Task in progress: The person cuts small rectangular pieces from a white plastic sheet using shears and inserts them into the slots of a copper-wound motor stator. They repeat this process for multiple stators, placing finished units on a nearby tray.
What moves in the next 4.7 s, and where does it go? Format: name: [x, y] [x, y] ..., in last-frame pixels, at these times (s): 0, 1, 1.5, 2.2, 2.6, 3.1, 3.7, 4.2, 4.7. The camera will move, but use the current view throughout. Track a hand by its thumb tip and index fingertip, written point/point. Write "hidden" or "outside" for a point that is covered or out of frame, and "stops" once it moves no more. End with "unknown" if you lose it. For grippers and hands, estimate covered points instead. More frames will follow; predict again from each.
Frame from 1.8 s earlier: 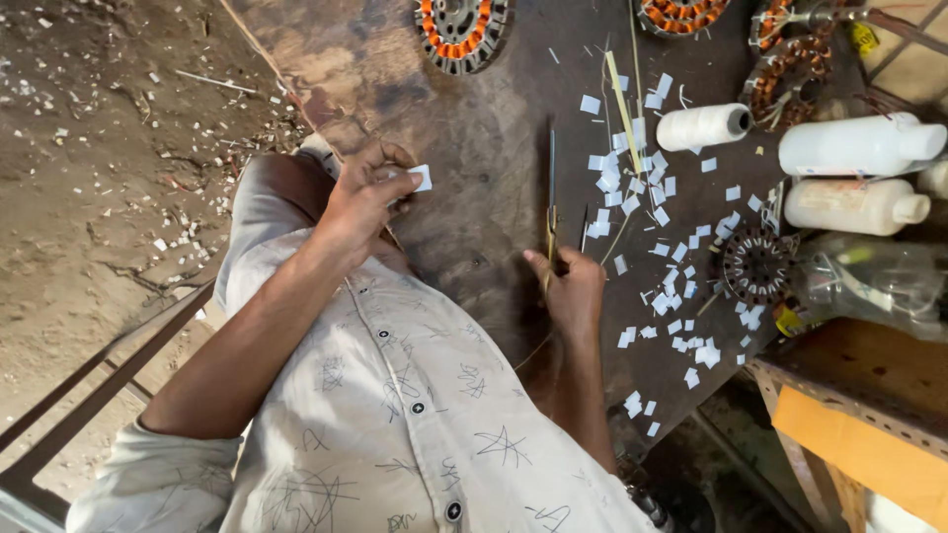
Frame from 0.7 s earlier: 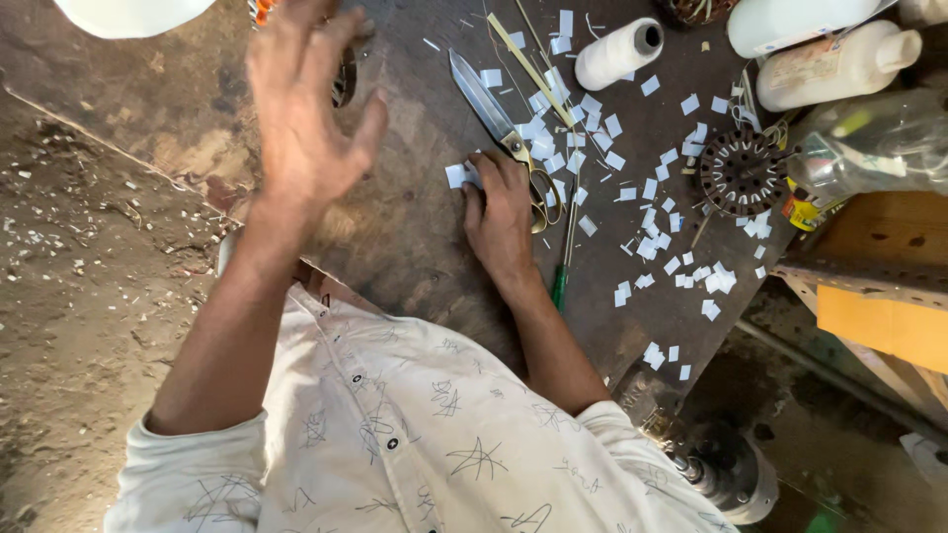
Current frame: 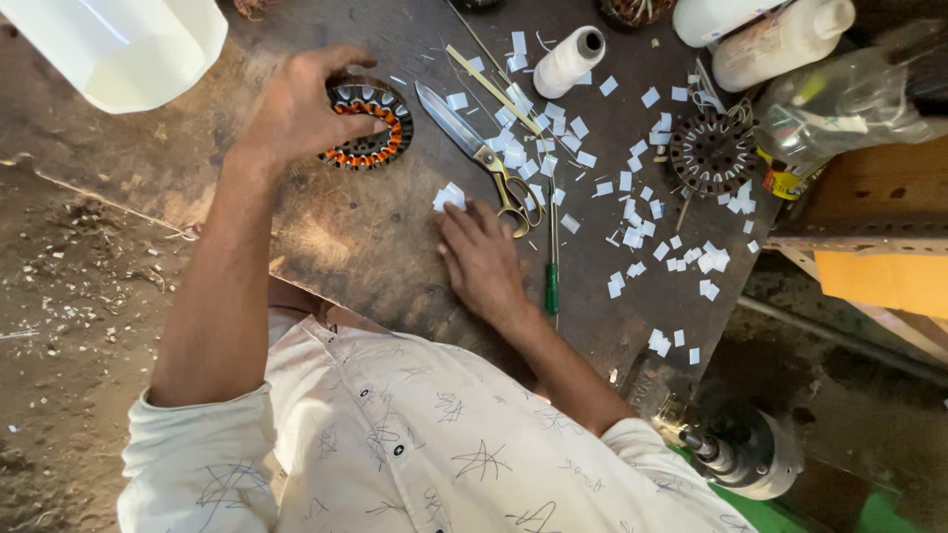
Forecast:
copper-wound motor stator: [364, 124] [364, 250] [359, 245] [361, 239] [368, 238] [372, 240] [372, 234] [374, 228] [371, 224]
small white plastic piece: hidden [404, 272] [365, 225] [359, 220] [369, 214] hidden hidden hidden hidden
small white plastic piece: hidden hidden hidden hidden hidden [472, 193] [418, 244] [410, 247] [402, 250]
left hand: [384, 126]/[380, 49] [364, 250]/[356, 176] [369, 243]/[341, 211] [368, 239]/[353, 212] [376, 238]/[360, 207] [373, 221]/[351, 210] [377, 215]/[362, 208] [377, 205]/[360, 195] [371, 202]/[356, 196]
right hand: [440, 248]/[439, 215] [419, 279]/[411, 268] [376, 234]/[377, 227] [360, 219]/[370, 212] [371, 213]/[388, 174] [479, 187]/[477, 164] [405, 307]/[406, 258] [391, 324]/[385, 311] [414, 258]/[406, 245]

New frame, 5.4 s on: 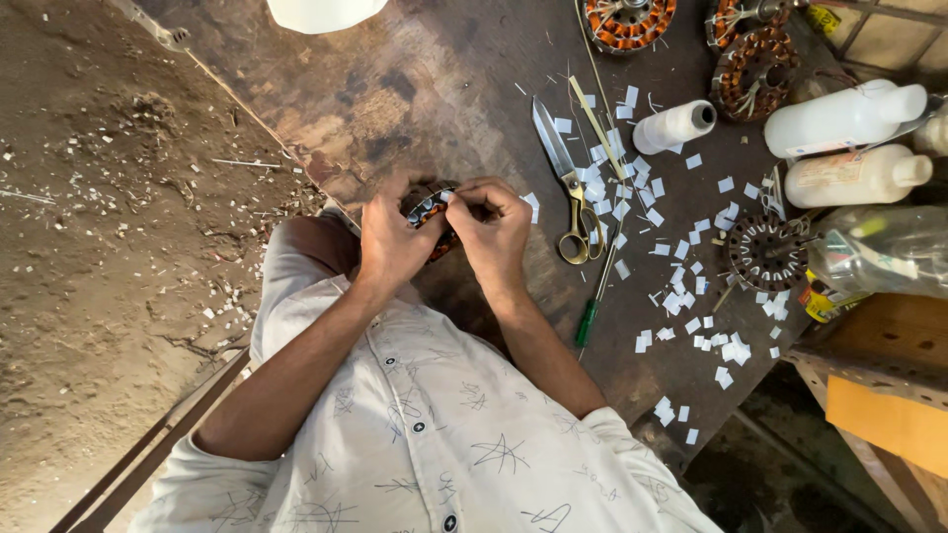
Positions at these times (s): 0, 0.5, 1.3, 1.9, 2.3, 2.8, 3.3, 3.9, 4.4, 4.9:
small white plastic piece: hidden [518, 205] [417, 286] [480, 230] [449, 203] [444, 195] [451, 195] [449, 200] hidden hidden
small white plastic piece: hidden hidden hidden hidden hidden hidden hidden hidden [520, 215] [416, 292]
left hand: [440, 210]/[431, 180] [452, 206]/[436, 194] [449, 205]/[439, 194] [452, 215]/[435, 172] [443, 217]/[431, 183] [439, 212]/[438, 188] [446, 209]/[440, 188] [449, 218]/[434, 194] [445, 213]/[435, 200] [444, 209]/[434, 204]
right hand: [450, 196]/[453, 198] [522, 202]/[521, 192] [416, 315]/[420, 304] [482, 248]/[484, 230] [454, 210]/[458, 209] [449, 199]/[455, 196] [452, 194]/[458, 195] [458, 204]/[462, 194] [483, 268]/[504, 233] [421, 317]/[417, 310]

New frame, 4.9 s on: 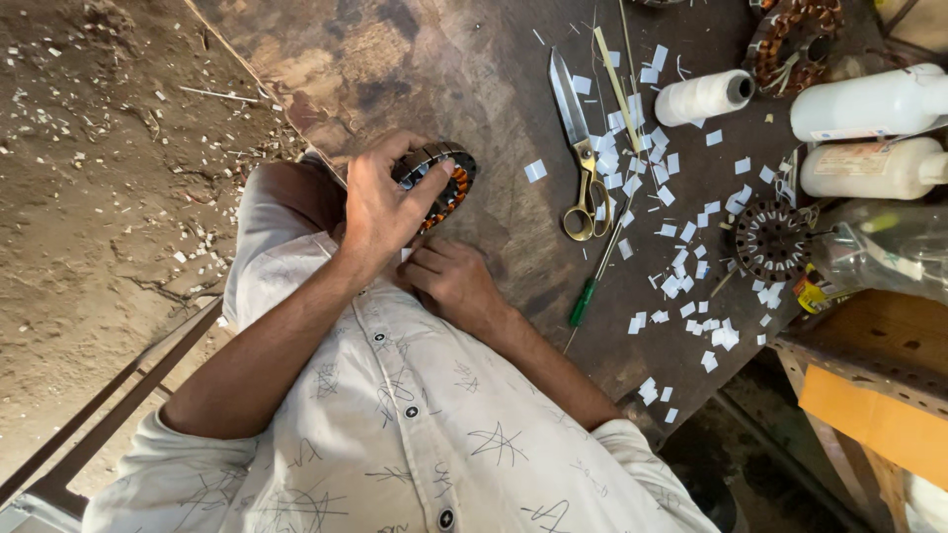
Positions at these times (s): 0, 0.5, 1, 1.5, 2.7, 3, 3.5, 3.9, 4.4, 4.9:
copper-wound motor stator: [436, 184] [432, 189] [433, 179] [437, 184] [421, 193] [409, 164] [477, 39] [502, 34] outside outside
small white plastic piece: [406, 255] [487, 196] [448, 161] hidden hidden hidden hidden hidden hidden hidden
small white plastic piece: [535, 170] [535, 170] [535, 170] [538, 170] [453, 244] [458, 242] [467, 229] [478, 199] [424, 192] [294, 192]
left hand: [443, 167]/[431, 160] [447, 182]/[434, 140] [442, 176]/[435, 146] [447, 169]/[432, 160] [430, 187]/[409, 135] [416, 168]/[407, 96] [459, 54]/outside [510, 35]/outside [400, 195]/[402, 183] [291, 196]/[289, 184]
right hand: [410, 282]/[406, 274] [487, 217]/[489, 199] [447, 163]/[452, 163] [542, 178]/[554, 157] [459, 248]/[450, 233] [455, 251]/[449, 233] [452, 242]/[444, 224] [461, 216]/[454, 200] [416, 206]/[416, 190] outside

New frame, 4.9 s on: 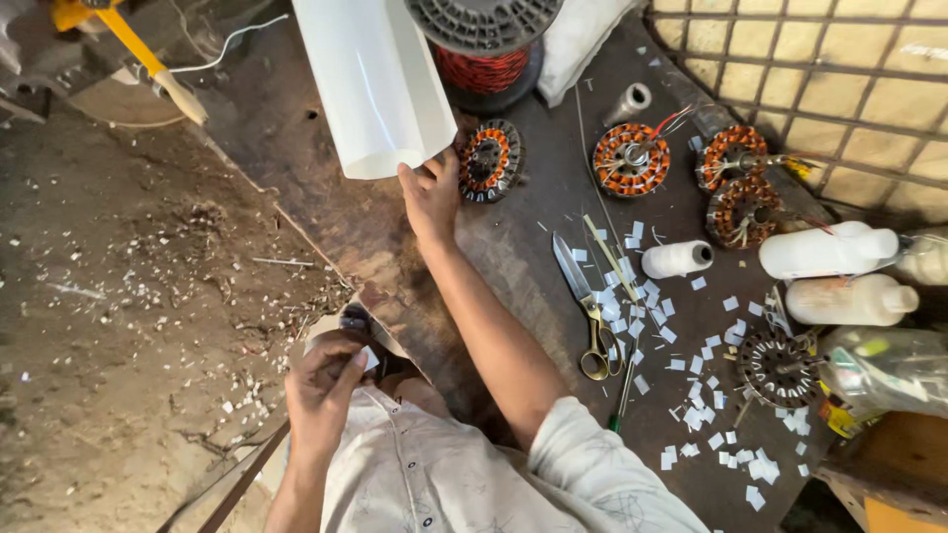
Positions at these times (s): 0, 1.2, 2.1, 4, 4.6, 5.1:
brass-handled shears: [588, 303] [588, 303] [542, 383] [483, 316] [487, 369] [495, 367]
rolled white plastic sheet: [373, 74] [376, 163] [405, 186] [416, 167] [408, 174] [424, 181]
small white plastic piece: [367, 358] hidden hidden hidden hidden [465, 291]
left hand: [359, 358]/[359, 349] [406, 317]/[413, 324] [444, 295]/[441, 309] [420, 284]/[427, 277] [442, 308]/[445, 292] [458, 291]/[457, 281]
right hand: [391, 143]/[436, 115] [513, 333]/[511, 302] [609, 414]/[562, 428] [494, 336]/[502, 346] [492, 415]/[502, 426] [500, 413]/[503, 421]

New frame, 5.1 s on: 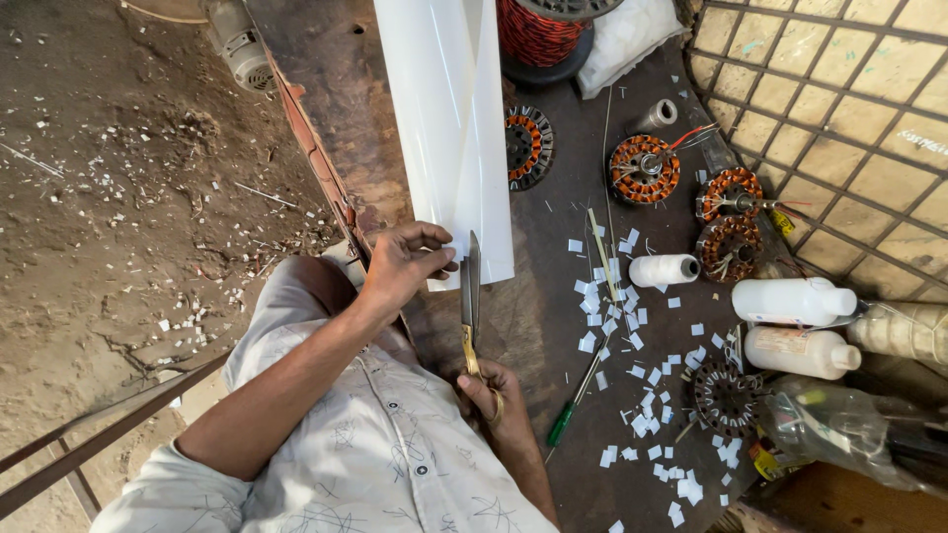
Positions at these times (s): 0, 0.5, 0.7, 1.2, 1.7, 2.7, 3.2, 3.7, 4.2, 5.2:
rolled white plastic sheet: [446, 136] [444, 148] [443, 154] [449, 167] [454, 186] [455, 192] [450, 182] [446, 157] stops
left hand: [451, 250]/[452, 241] [455, 259]/[454, 256] [459, 259]/[457, 255] [458, 264]/[456, 258] [461, 265]/[459, 262] [460, 267]/[457, 263] [460, 266]/[456, 264] [461, 264]/[458, 263] [422, 260]/[431, 231] [457, 230]/[444, 221]
right hand: [461, 378]/[461, 389] [475, 383]/[458, 396] [463, 381]/[460, 397] [489, 385]/[465, 396] [488, 386]/[466, 398] [489, 393]/[466, 394] [459, 388]/[461, 396] [452, 386]/[460, 391] [457, 385]/[462, 389] [451, 379]/[453, 386]

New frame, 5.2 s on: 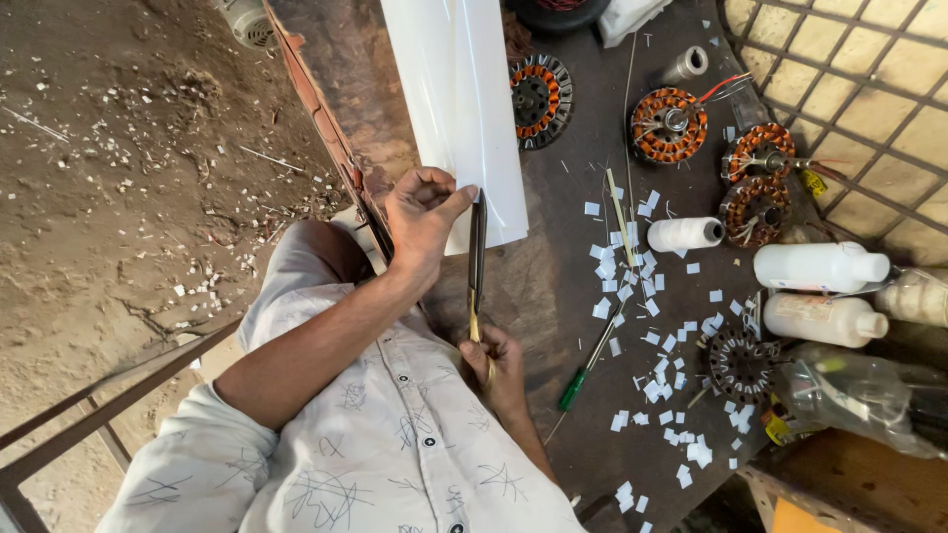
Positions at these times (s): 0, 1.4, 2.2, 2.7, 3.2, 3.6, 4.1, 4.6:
brass-handled shears: [474, 290] [477, 250] [470, 254] [470, 236] [476, 260] [475, 239] [477, 249] [475, 250]
rolled white plastic sheet: [453, 118] [455, 110] [452, 85] [457, 88] [451, 92] [451, 101] [455, 107] [455, 125]
left hand: [470, 192]/[456, 182] [460, 216]/[454, 170] [454, 161]/[442, 137] [454, 169]/[441, 145] [454, 142]/[438, 108] [455, 160]/[440, 130] [457, 161]/[446, 133] [448, 156]/[436, 132]
right hand: [464, 344]/[466, 351] [458, 300]/[467, 310] [458, 297]/[463, 309] [453, 282]/[459, 292] [465, 312]/[473, 325] [481, 281]/[472, 297] [465, 297]/[468, 308] [481, 306]/[473, 315]

